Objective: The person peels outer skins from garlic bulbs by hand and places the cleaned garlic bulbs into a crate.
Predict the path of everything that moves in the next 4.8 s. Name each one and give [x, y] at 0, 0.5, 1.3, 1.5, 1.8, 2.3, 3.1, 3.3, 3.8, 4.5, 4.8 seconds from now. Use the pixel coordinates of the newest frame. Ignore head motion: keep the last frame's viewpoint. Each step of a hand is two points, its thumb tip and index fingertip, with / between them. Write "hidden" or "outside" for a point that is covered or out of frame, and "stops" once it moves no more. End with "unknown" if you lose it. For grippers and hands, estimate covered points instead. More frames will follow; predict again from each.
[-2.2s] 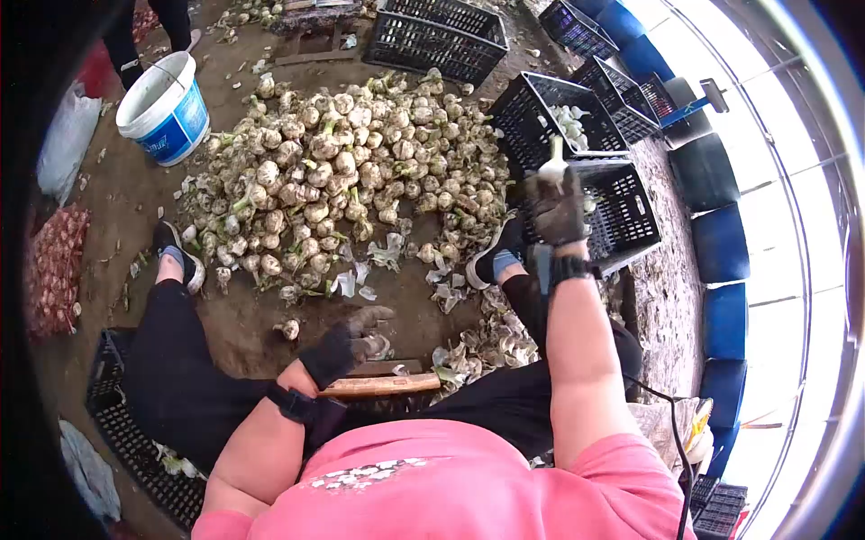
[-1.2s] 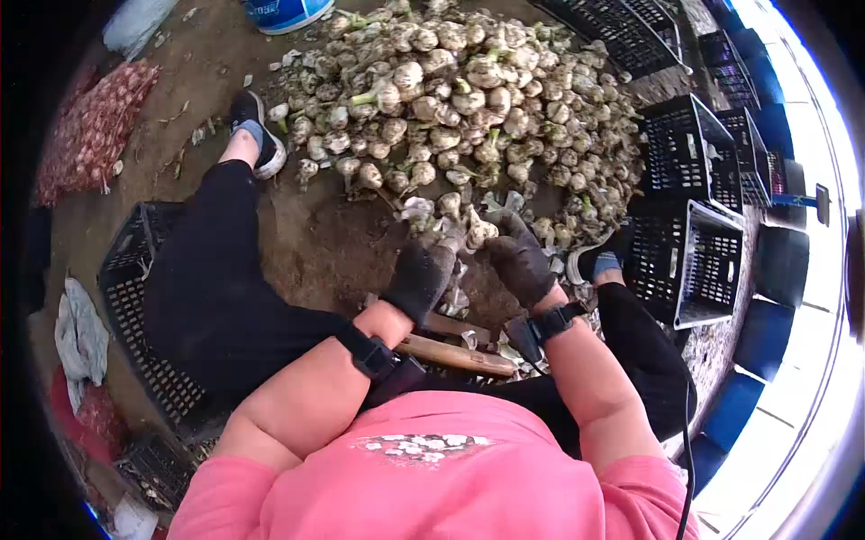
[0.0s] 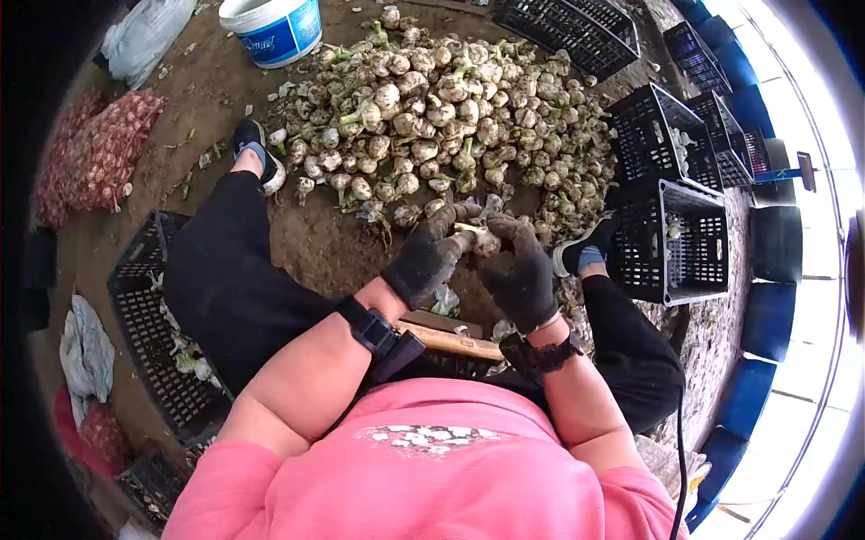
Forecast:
small garlic bulb: [485, 243] [493, 242] [486, 242] [477, 237] [472, 242] [495, 255] [474, 248] [484, 262] [471, 254] hidden hidden
left hand: [477, 236]/[485, 218] [478, 256]/[503, 230] [492, 261]/[501, 231] [481, 263]/[480, 218] [470, 265]/[474, 227] [487, 287]/[509, 245] [468, 277]/[492, 249] [475, 284]/[502, 249] [459, 263]/[475, 215] [457, 279]/[461, 249] [449, 266]/[454, 244]
right hand: [480, 256]/[494, 225] [486, 255]/[488, 232] [500, 255]/[496, 230] [488, 251]/[493, 247] [474, 255]/[481, 262] [491, 261]/[487, 256] [499, 245]/[506, 244] [526, 213]/[530, 215] [533, 235]/[523, 235] [520, 178]/[517, 167] [437, 214]/[426, 205]

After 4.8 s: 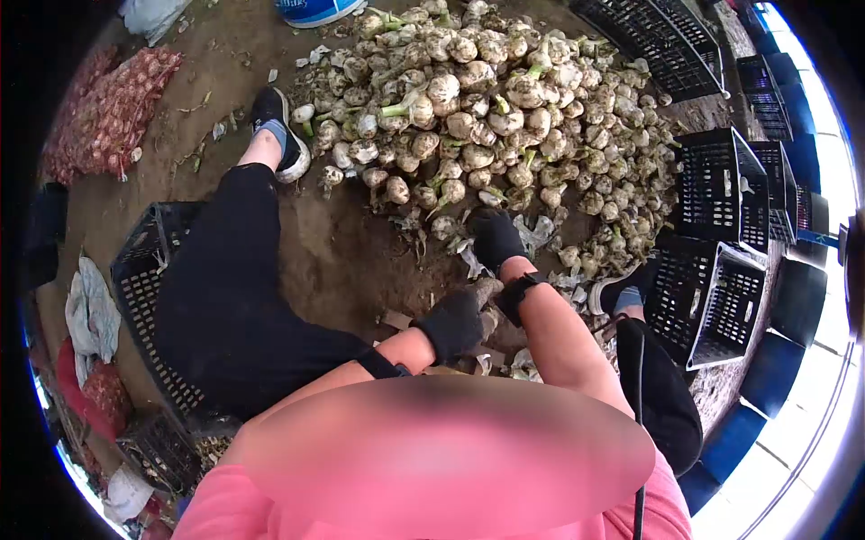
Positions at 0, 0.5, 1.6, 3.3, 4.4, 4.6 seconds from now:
garlic bulb with short stem: [491, 244] [516, 287] [525, 306] [534, 310] stops
left hand: [489, 314]/[498, 286] [500, 287]/[512, 285] [504, 318]/[536, 304] [519, 325]/[542, 295] [510, 314]/[541, 307] [505, 320]/[533, 318]
right hand: [481, 236]/[471, 222] [515, 315]/[522, 286] [519, 341]/[533, 309] [527, 338]/[540, 309] [533, 336]/[530, 310] [552, 311]/[544, 290]

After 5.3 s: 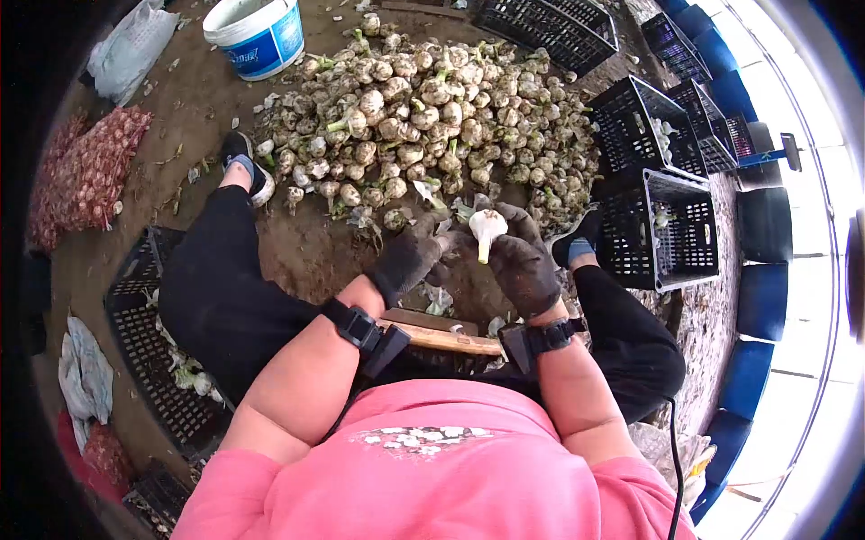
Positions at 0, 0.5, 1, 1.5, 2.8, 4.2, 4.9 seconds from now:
garlic bulb with short stem: [488, 225] [456, 235] [480, 238] [444, 218] hidden hidden hidden
left hand: [455, 245]/[456, 223] [445, 263]/[452, 223] [461, 256]/[477, 229] [432, 236]/[449, 220] [432, 228]/[433, 214] [435, 224]/[448, 220] [426, 232]/[438, 205]
right hand: [500, 240]/[498, 205] [457, 247]/[470, 253] [452, 235]/[448, 236] [462, 233]/[456, 237] [467, 160]/[479, 146] [442, 244]/[460, 201] [441, 249]/[453, 207]

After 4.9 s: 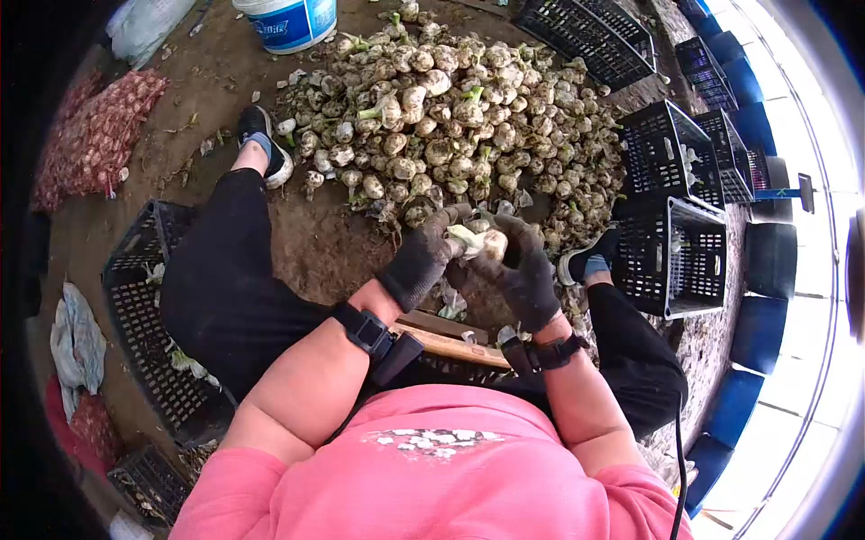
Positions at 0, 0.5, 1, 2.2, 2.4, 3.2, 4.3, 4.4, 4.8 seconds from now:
garlic bulb with thin stem: [489, 244] [500, 267] [531, 265] [477, 255] [474, 250] [484, 256] [507, 250] [513, 247] [666, 194]
left hand: [463, 245]/[476, 216] [471, 264]/[493, 255] [463, 278]/[478, 281] [471, 275]/[480, 244] [468, 272]/[481, 234] [469, 278]/[491, 237] [491, 278]/[516, 240] [475, 272]/[506, 249] [461, 265]/[465, 247]
right hand: [477, 265]/[494, 223] [525, 233]/[488, 231] [543, 233]/[516, 232] [489, 265]/[493, 268] [494, 262]/[500, 264] [491, 263]/[492, 262] [488, 250]/[497, 222] [505, 267]/[509, 221] [666, 198]/[663, 184]

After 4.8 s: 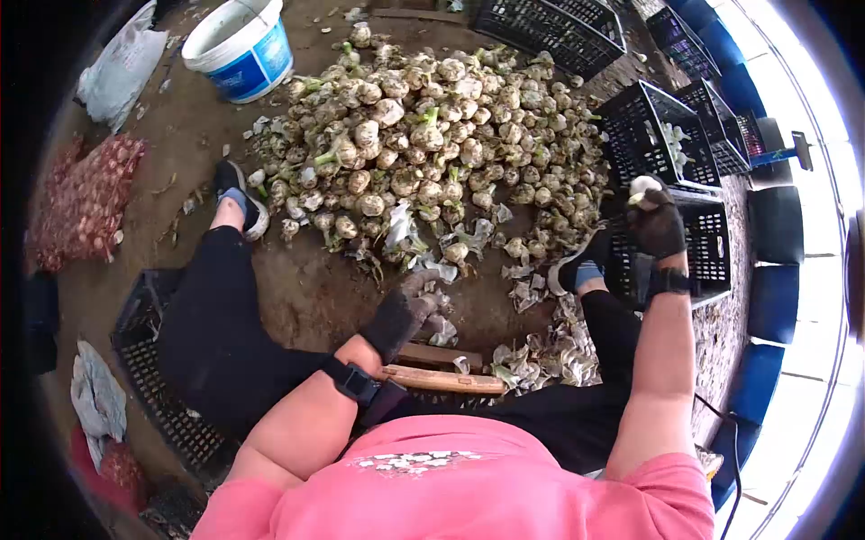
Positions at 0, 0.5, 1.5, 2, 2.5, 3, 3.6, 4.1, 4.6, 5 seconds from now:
garlic bulb with thin stem: [645, 192] [670, 242] hidden hidden hidden hidden hidden hidden hidden hidden
large garlic bulb with green stem: hidden hidden [458, 281] [468, 292] [471, 273] [448, 279] [462, 288] [469, 278] [675, 250] hidden
left hand: [432, 301]/[437, 280] [433, 290]/[438, 271] [424, 291]/[433, 254] [427, 306]/[448, 297] [435, 305]/[430, 277] [452, 314]/[449, 263] [449, 333]/[462, 283] [452, 317]/[476, 284] [450, 297]/[455, 274] [424, 286]/[431, 265]
right hand: [648, 193]/[643, 179] [529, 156]/[534, 142] [445, 312]/[456, 267] [481, 284]/[458, 277] [484, 300]/[476, 268] [468, 295]/[468, 283] [466, 302]/[470, 298] [492, 286]/[480, 268] [529, 216]/[525, 205] [437, 201]/[438, 185]

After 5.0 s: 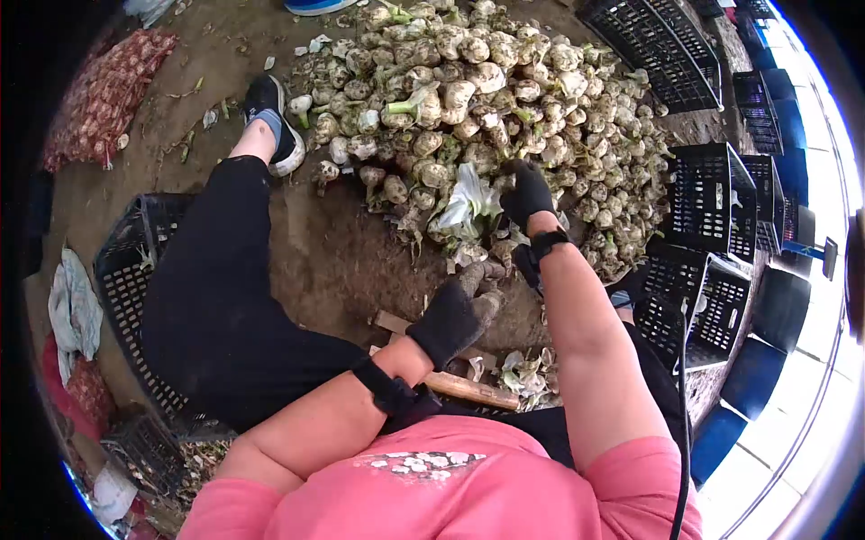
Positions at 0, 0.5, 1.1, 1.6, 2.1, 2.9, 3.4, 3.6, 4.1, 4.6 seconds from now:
garlic bulb with long green stem: hidden hidden [497, 295] [539, 331] [536, 332] [545, 366] [521, 322] [515, 319] [511, 322] [549, 352]
left hand: [487, 298]/[498, 275] [487, 296]/[495, 269] [493, 299]/[503, 267] [522, 324]/[532, 302] [524, 335]/[540, 296] [476, 309]/[475, 299] [505, 344]/[526, 301] [496, 344]/[519, 302] [497, 339]/[525, 304] [528, 370]/[557, 327]
right hand: [507, 193]/[513, 176] [502, 211]/[516, 193] [511, 306]/[512, 297] [514, 354]/[548, 300] [522, 344]/[560, 302] [548, 364]/[545, 335] [527, 345]/[535, 336] [512, 345]/[529, 341] [524, 343]/[528, 336] [579, 330]/[569, 303]

